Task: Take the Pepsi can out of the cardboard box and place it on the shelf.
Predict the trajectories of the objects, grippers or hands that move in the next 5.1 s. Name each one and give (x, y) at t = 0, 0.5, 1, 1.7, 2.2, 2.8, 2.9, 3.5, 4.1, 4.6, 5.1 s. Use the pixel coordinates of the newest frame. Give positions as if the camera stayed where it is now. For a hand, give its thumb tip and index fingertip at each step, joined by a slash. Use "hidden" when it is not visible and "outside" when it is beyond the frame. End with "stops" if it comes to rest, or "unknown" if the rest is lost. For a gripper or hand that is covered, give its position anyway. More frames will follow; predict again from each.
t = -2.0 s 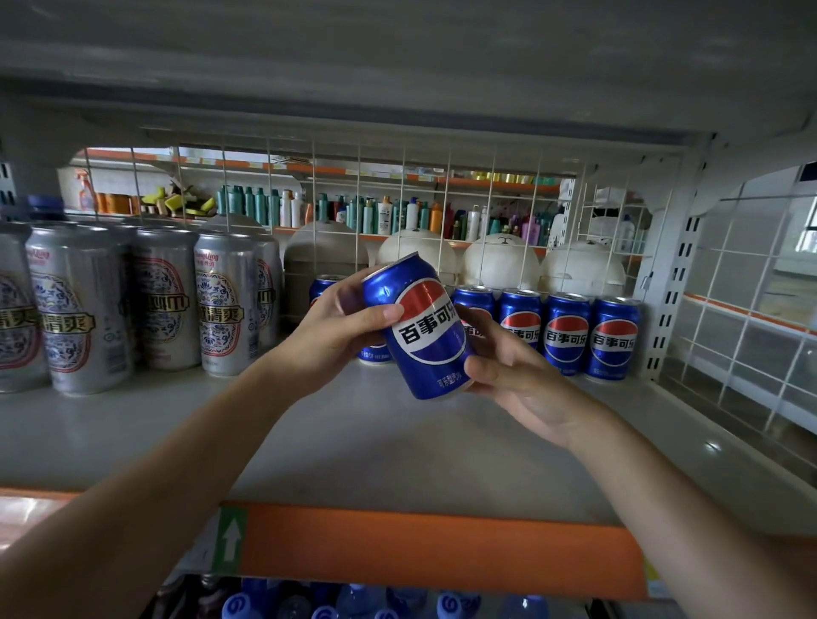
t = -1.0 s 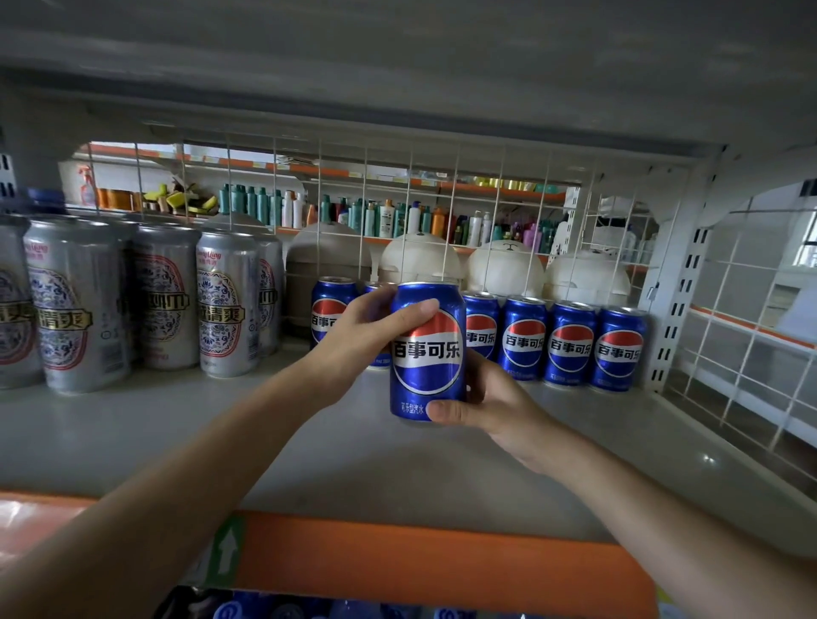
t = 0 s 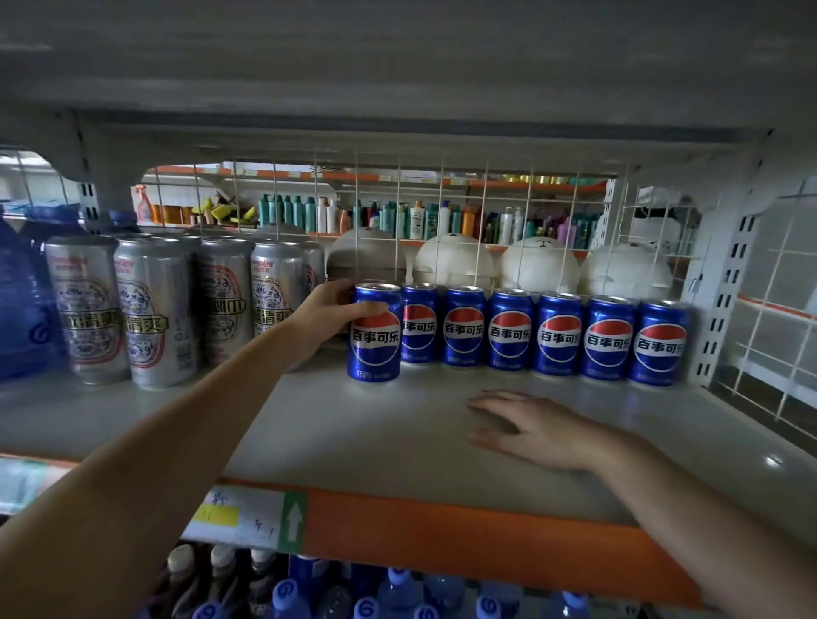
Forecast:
left hand: (385, 305)/(385, 292) (374, 315)/(371, 283) (369, 361)/(377, 282) (386, 357)/(387, 270) (476, 395)/(473, 333) outside outside unknown
right hand: (465, 433)/(459, 394) (469, 434)/(458, 394) (463, 433)/(459, 394) (463, 434)/(460, 392) (516, 393)/(525, 338) outside outside unknown

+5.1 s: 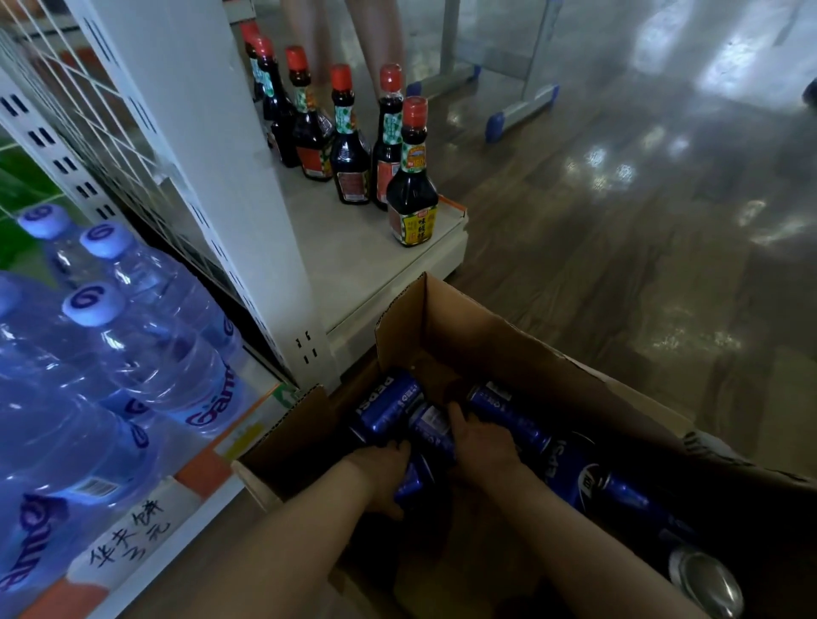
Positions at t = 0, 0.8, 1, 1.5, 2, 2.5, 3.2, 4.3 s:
blue Pepsi can: (406, 477) (354, 364) (166, 227) hidden hidden hidden hidden hidden
blue Pepsi can: (434, 429) (528, 361) (526, 236) hidden hidden hidden hidden hidden
left hand: (402, 516)/(409, 437) (390, 404)/(431, 318) (294, 309)/(365, 174) unknown
right hand: (442, 472)/(449, 399) (517, 404)/(511, 303) (509, 304)/(487, 166) unknown

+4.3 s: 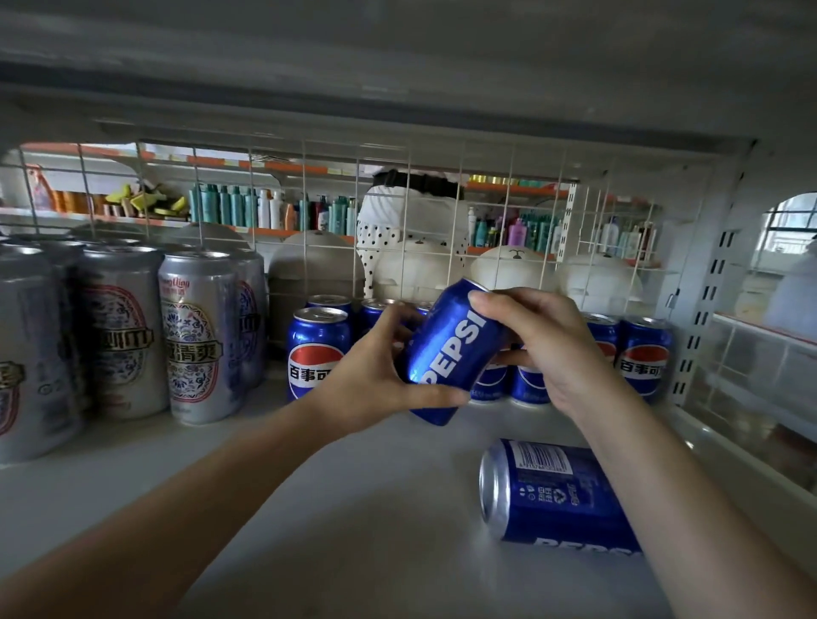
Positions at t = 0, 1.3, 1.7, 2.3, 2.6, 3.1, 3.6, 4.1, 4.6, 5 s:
blue Pepsi can: (453, 351) (476, 347) (458, 340) (452, 333) (479, 337) (416, 348) (394, 369) (381, 369) stops
left hand: (471, 409)/(440, 321) (459, 391)/(456, 340) (455, 394)/(455, 334) (446, 383)/(459, 332) (448, 449)/(449, 389) (444, 560)/(470, 465) (452, 564)/(480, 471) stops
right hand: (469, 298)/(470, 305) (485, 301)/(475, 267) (484, 267)/(467, 256) (459, 340)/(451, 291) (467, 355)/(476, 303) (418, 351)/(415, 308) (388, 386)/(402, 318) (385, 379)/(392, 316) (407, 351)/(404, 319) (547, 475)/(502, 379)

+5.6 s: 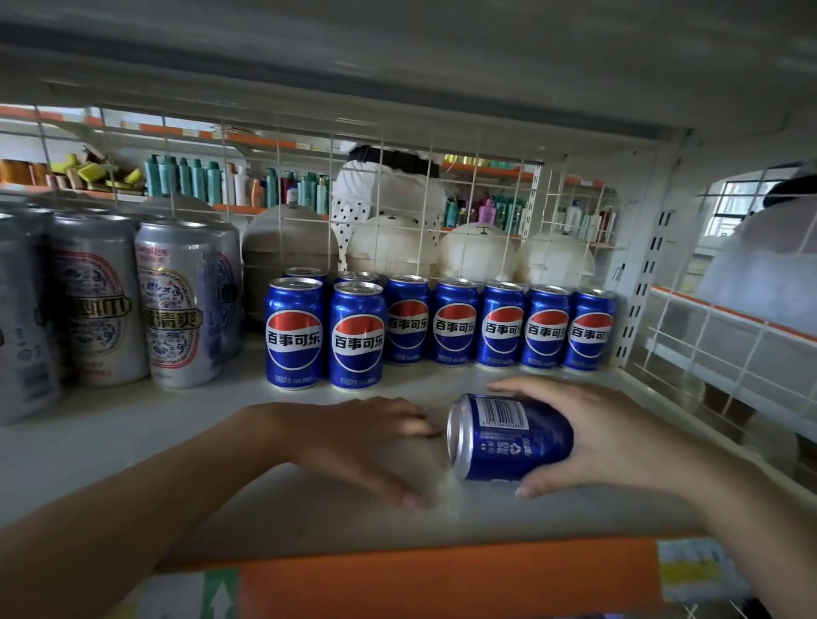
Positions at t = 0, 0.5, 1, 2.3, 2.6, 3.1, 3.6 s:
blue Pepsi can: (511, 438) (517, 406) (470, 361) (495, 324) (488, 332) (481, 329) (503, 330)
left hand: (420, 501)/(448, 421) (438, 467)/(462, 370) (445, 354)/(436, 280) (470, 336)/(446, 244) (454, 299)/(446, 289) (455, 335)/(437, 289) (471, 362)/(454, 278)
right hand: (509, 507)/(475, 386) (504, 451)/(499, 368) (487, 376)/(478, 329) (515, 367)/(522, 300) (484, 384)/(528, 302) (513, 371)/(537, 275) (548, 346)/(537, 291)

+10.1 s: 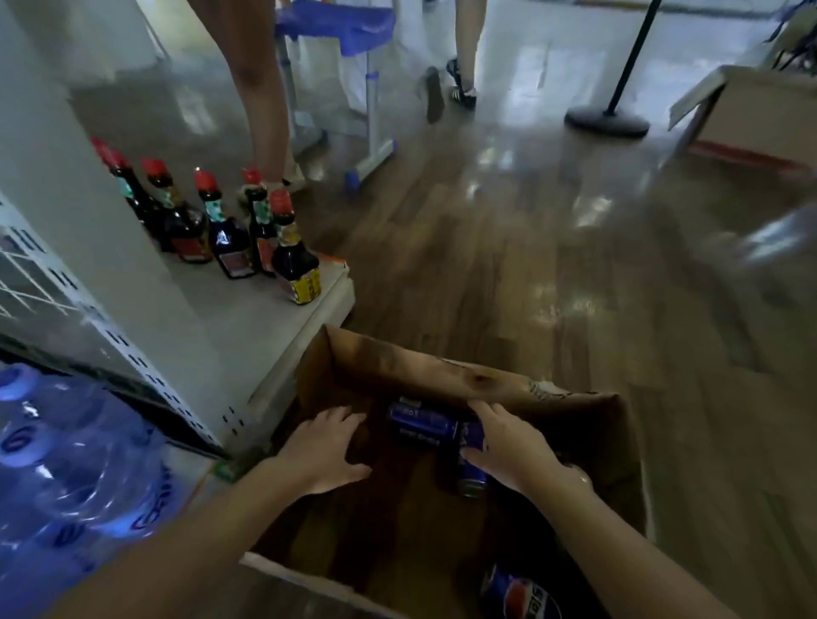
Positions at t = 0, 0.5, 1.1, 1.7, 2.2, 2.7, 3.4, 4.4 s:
blue Pepsi can: (321, 451) (337, 438) (340, 443) (339, 484) (325, 453) (216, 375) hidden hidden
blue Pepsi can: (472, 457) (471, 450) (474, 461) (476, 475) (471, 460) (445, 366) hidden hidden
left hand: (375, 464)/(367, 403) (356, 461)/(338, 402) (367, 463)/(337, 402) (351, 503)/(336, 427) (325, 482)/(350, 399) (219, 418)/(274, 280) unknown
right hand: (458, 446)/(466, 392) (446, 458)/(477, 411) (459, 480)/(482, 417) (466, 497)/(472, 430) (461, 483)/(457, 401) (443, 400)/(410, 279) unknown

